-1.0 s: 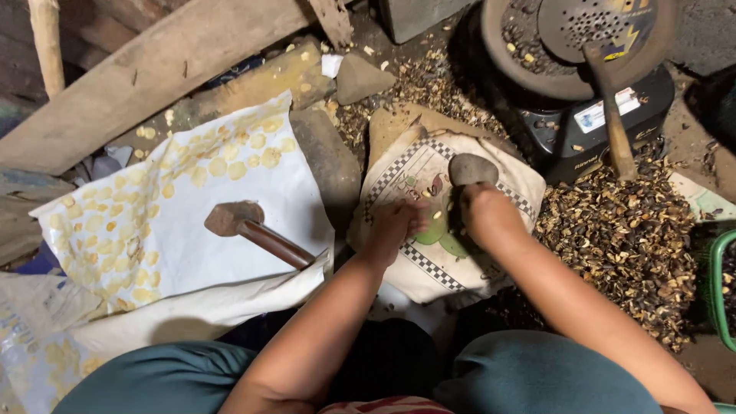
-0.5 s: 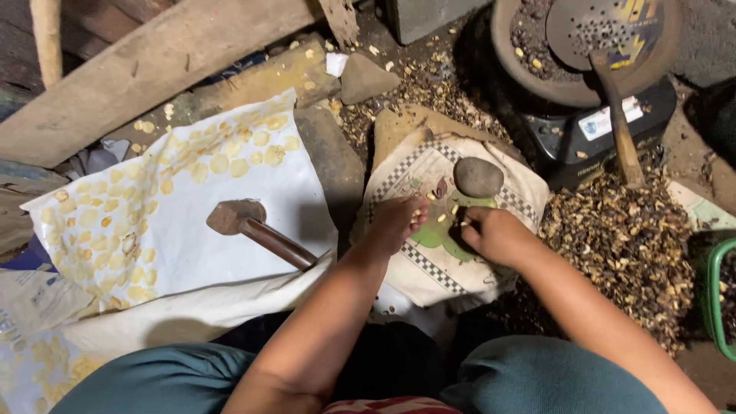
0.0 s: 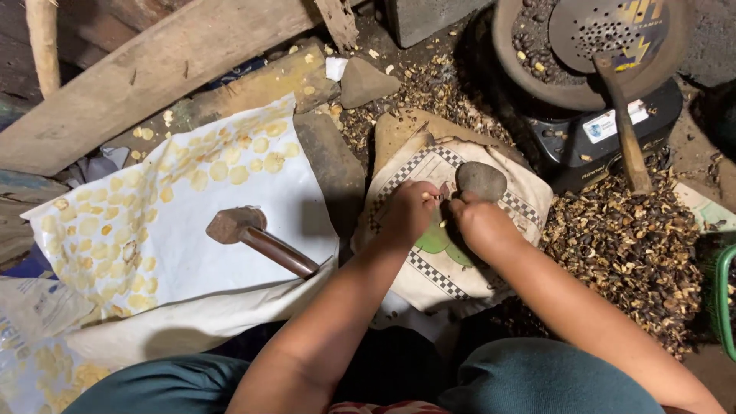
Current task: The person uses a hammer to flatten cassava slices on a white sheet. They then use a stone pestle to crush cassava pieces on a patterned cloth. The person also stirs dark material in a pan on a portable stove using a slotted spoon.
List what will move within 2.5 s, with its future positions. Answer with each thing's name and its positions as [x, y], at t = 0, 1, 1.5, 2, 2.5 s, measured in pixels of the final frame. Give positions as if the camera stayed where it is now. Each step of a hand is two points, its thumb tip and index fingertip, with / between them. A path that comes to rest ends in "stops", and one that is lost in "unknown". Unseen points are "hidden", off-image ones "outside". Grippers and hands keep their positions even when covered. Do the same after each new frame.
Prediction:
metal hammer: [255, 236] [255, 236] [255, 236] [258, 208] [285, 101]
handful of pale yellow cassava pieces: [429, 198] [406, 243] [300, 159] hidden hidden
left hand: [434, 201]/[438, 194] [407, 223]/[417, 228] [295, 129]/[314, 132] [252, 180]/[252, 169] [314, 156]/[315, 159]
right hand: [459, 216]/[458, 213] [432, 219]/[433, 209] [406, 193]/[393, 175] [280, 220]/[300, 205] [343, 125]/[338, 134]

